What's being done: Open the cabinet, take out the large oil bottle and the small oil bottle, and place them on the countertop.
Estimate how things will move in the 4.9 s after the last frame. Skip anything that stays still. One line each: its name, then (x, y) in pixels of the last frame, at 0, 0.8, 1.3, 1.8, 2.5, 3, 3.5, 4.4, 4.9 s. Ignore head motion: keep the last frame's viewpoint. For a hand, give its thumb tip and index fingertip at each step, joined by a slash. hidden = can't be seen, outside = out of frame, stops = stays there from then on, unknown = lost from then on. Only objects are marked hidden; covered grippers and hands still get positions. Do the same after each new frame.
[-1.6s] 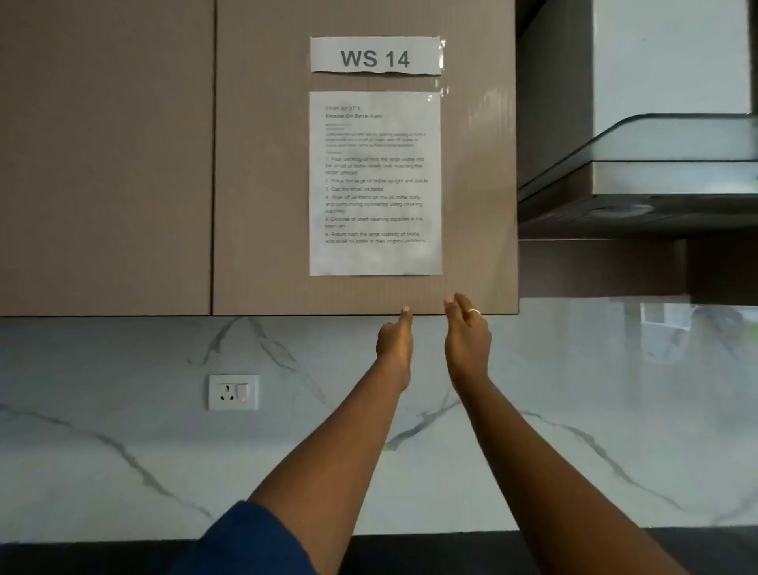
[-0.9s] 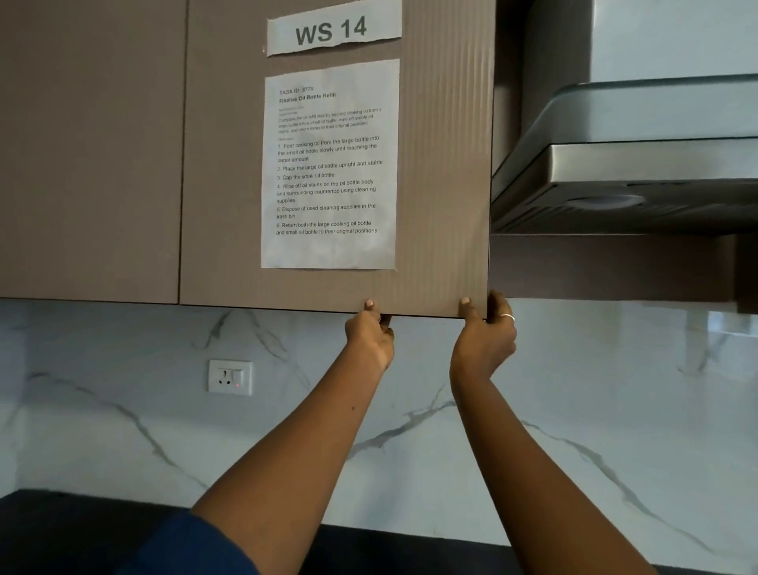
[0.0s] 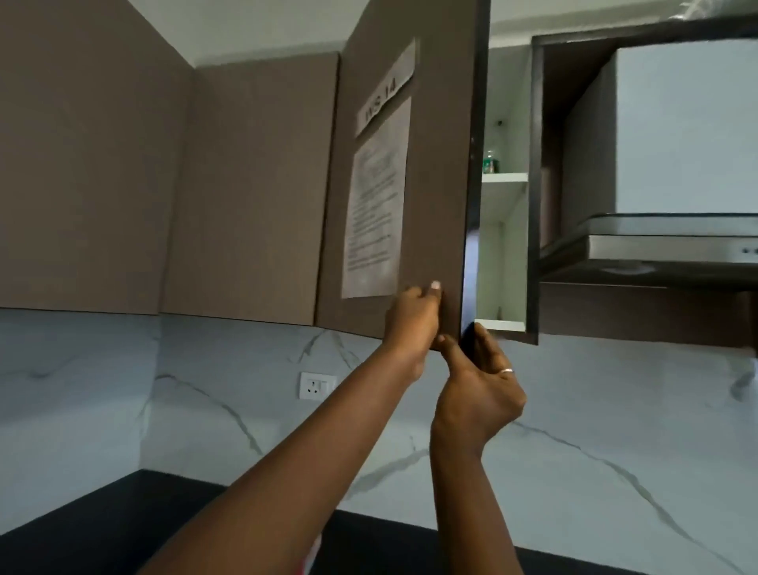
brown cabinet door with white inside: (397, 166) (239, 133) (219, 151) (228, 162) (325, 336) stops
large clear plastic oil bottle: hidden (453, 269) (453, 269) (453, 269) (453, 269) (453, 269) (452, 270) (454, 279) (448, 387)
small glass oil bottle: hidden (397, 296) (397, 296) (397, 296) (397, 296) (397, 296) (398, 298) (395, 299) (384, 393)
red bottle cap: hidden (454, 216) (454, 216) (454, 216) (454, 216) (454, 216) (454, 216) (460, 211) (453, 310)
black spout cap: hidden (398, 274) (398, 274) (398, 274) (398, 274) (398, 274) (399, 273) (396, 268) (385, 356)
left hand: (431, 280)/(443, 296) (173, 256)/(179, 243) (90, 256)/(97, 238) (163, 260)/(159, 223) (377, 276)/(374, 264) (405, 287)/(389, 290) (416, 296)/(397, 288) (415, 299)/(396, 288) (409, 391)/(388, 374)
right hand: (444, 335)/(476, 321) (120, 331)/(147, 294) (45, 348)/(63, 299) (182, 339)/(172, 310) (425, 289)/(426, 267) (434, 274)/(478, 253) (433, 274)/(469, 265) (432, 286)/(475, 275) (426, 396)/(463, 383)

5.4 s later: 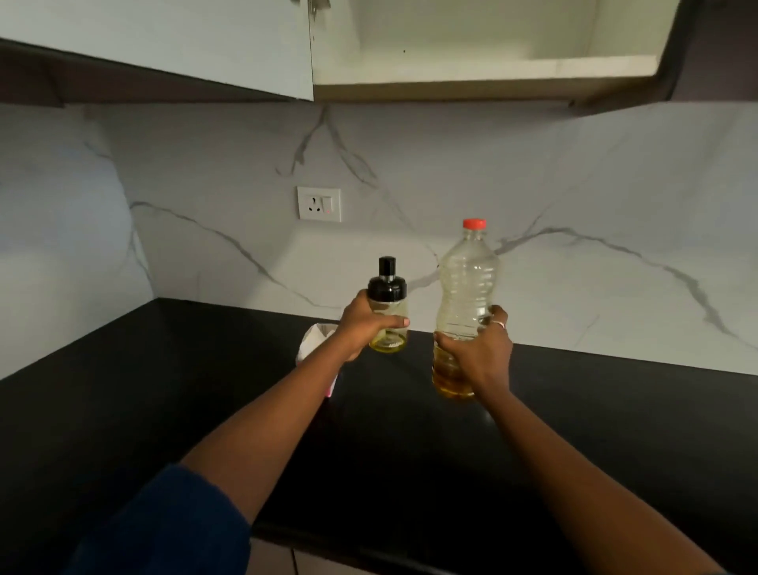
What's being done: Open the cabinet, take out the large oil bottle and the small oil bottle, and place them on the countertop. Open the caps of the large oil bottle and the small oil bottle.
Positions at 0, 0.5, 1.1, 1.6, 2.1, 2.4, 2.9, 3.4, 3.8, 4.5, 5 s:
large clear plastic oil bottle: (464, 312) (440, 349) (434, 344) (429, 341) (435, 348) (434, 349) (434, 351) (439, 347) (443, 341) stops
small glass oil bottle: (387, 322) (378, 368) stops
red bottle cap: (474, 224) (446, 296) (445, 301) (439, 294) (437, 294) (436, 293) hidden hidden hidden (477, 414) hidden
black spout cap: (386, 282) (377, 343) (377, 355) stops
left hand: (411, 323)/(387, 299) (393, 370)/(368, 347) (391, 378)/(369, 355) (405, 339)/(359, 315) (455, 332)/(425, 305) (453, 332)/(425, 305) (453, 331)/(424, 305) (458, 329)/(430, 303) (462, 323)/(432, 299) (447, 359)/(411, 336) (397, 371)/(366, 355)
right hand: (435, 336)/(477, 306) (415, 370)/(453, 346) (411, 363)/(450, 341) (447, 301)/(467, 294) (427, 292)/(445, 288) (435, 302)/(430, 292) (434, 296)/(436, 293) (433, 295)/(443, 289) (470, 305)/(473, 301) (475, 420)/(475, 418) (415, 378)/(415, 380)

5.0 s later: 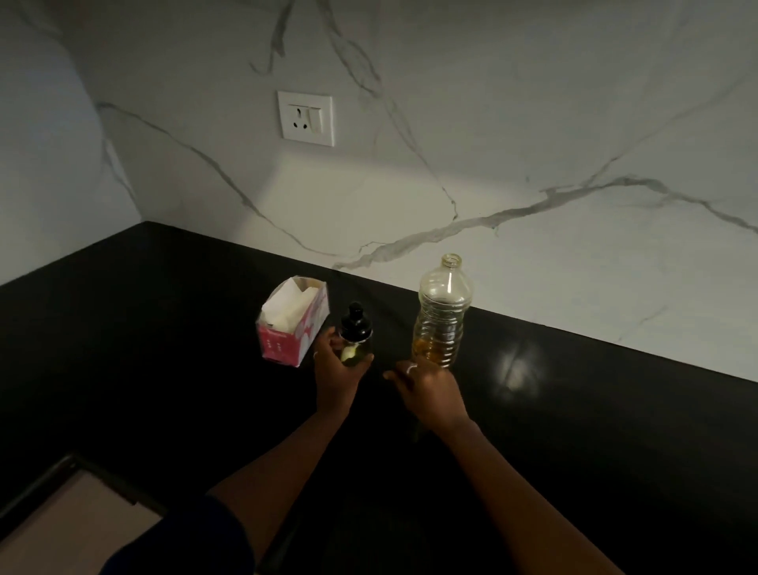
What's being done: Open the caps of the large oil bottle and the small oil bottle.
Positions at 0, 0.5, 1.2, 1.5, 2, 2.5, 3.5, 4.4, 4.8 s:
small glass oil bottle: (354, 347) (355, 352) (358, 358) (354, 363) (354, 375) (353, 379) (353, 381) (340, 372) (331, 373)
black spout cap: (355, 322) (349, 328) (352, 338) (346, 346) (343, 350) (346, 355) (346, 353) (358, 349) (361, 364)
left hand: (373, 355)/(338, 329) (375, 349)/(345, 319) (369, 359)/(351, 335) (365, 364)/(347, 341) (365, 375)/(344, 339) (363, 380)/(343, 348) (362, 386)/(342, 353) (349, 390)/(333, 356) (341, 391)/(326, 358)
right hand: (388, 373)/(391, 372) (333, 297)/(363, 306) (328, 326)/(349, 318) (328, 330)/(347, 324) (346, 360)/(330, 344) (323, 346)/(347, 339) (324, 358)/(329, 323) (348, 348)/(357, 333) (350, 375)/(363, 348)

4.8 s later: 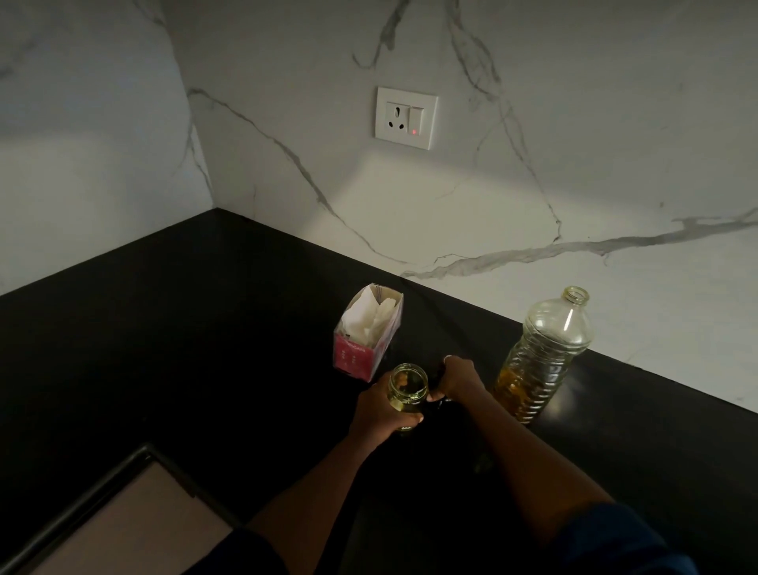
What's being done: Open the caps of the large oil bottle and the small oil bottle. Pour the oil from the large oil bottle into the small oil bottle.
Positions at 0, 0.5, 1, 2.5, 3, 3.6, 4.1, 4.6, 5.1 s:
large clear plastic oil bottle: (544, 354) (544, 354) (542, 353) (518, 400) (520, 393) (521, 382) stops
left hand: (422, 420)/(404, 379) (425, 421)/(404, 381) (427, 425)/(408, 386) (429, 434)/(407, 393) stops
right hand: (427, 400)/(439, 371) (459, 378)/(486, 360) (509, 335)/(578, 337) (473, 424)/(476, 353) (477, 417)/(470, 346) (481, 410)/(465, 342) stops

